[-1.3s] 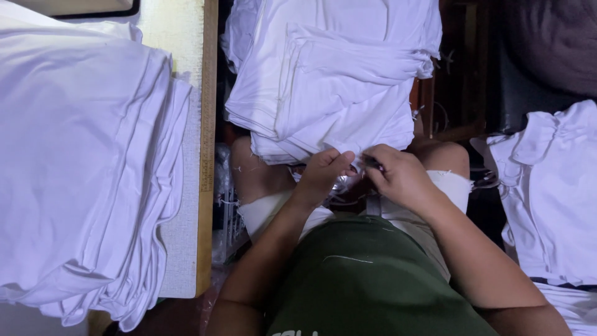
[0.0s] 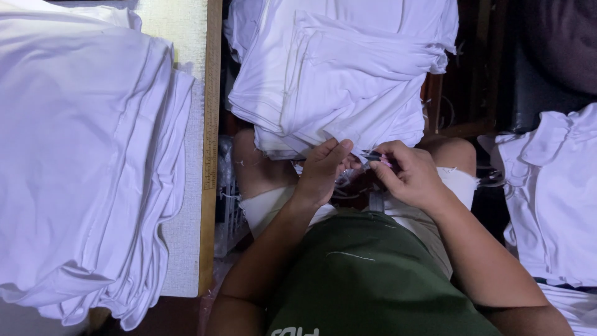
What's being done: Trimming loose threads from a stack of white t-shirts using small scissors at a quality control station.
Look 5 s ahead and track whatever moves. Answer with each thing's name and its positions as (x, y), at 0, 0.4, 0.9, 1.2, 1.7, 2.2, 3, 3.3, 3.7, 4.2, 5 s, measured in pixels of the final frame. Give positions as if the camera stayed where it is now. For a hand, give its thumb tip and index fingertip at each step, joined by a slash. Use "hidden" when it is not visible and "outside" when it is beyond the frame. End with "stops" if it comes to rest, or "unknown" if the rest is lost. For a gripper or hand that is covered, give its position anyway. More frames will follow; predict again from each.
small black thread snips: (379, 158) (382, 177) (388, 157) (384, 161) (382, 169) (380, 194) (396, 141) (397, 143) (399, 145) stops
left hand: (349, 139)/(348, 157) (348, 140)/(349, 157) (346, 139)/(346, 156) (343, 139)/(343, 156) (346, 141)/(346, 161) (339, 134)/(340, 154) (351, 150)/(356, 143) (377, 166)/(362, 140) (359, 150)/(363, 146) (374, 160)/(378, 141) (358, 147)/(366, 150)
right hand: (373, 166)/(378, 153) (376, 180)/(370, 161) (380, 168)/(386, 146) (381, 171)/(386, 151) (377, 174)/(377, 157) (378, 197)/(377, 188) (375, 139)/(378, 145) (377, 142)/(379, 148) (384, 142)/(388, 152) (383, 144)/(385, 152) (384, 142)/(382, 147)

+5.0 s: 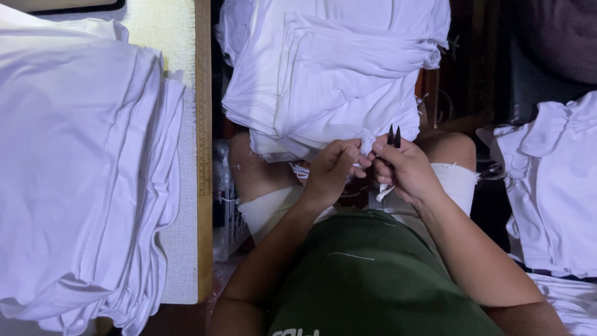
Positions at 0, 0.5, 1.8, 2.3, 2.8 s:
small black thread snips: (393, 147) (379, 175) (405, 141) stops
left hand: (351, 148)/(360, 151) (361, 155)/(367, 162) (365, 187)/(353, 185) (362, 165)/(356, 158) (372, 169)/(365, 150)
right hand: (377, 142)/(375, 147) (376, 159)/(369, 174) (389, 139)/(389, 139) (389, 142)/(387, 142) (386, 143)/(387, 152)

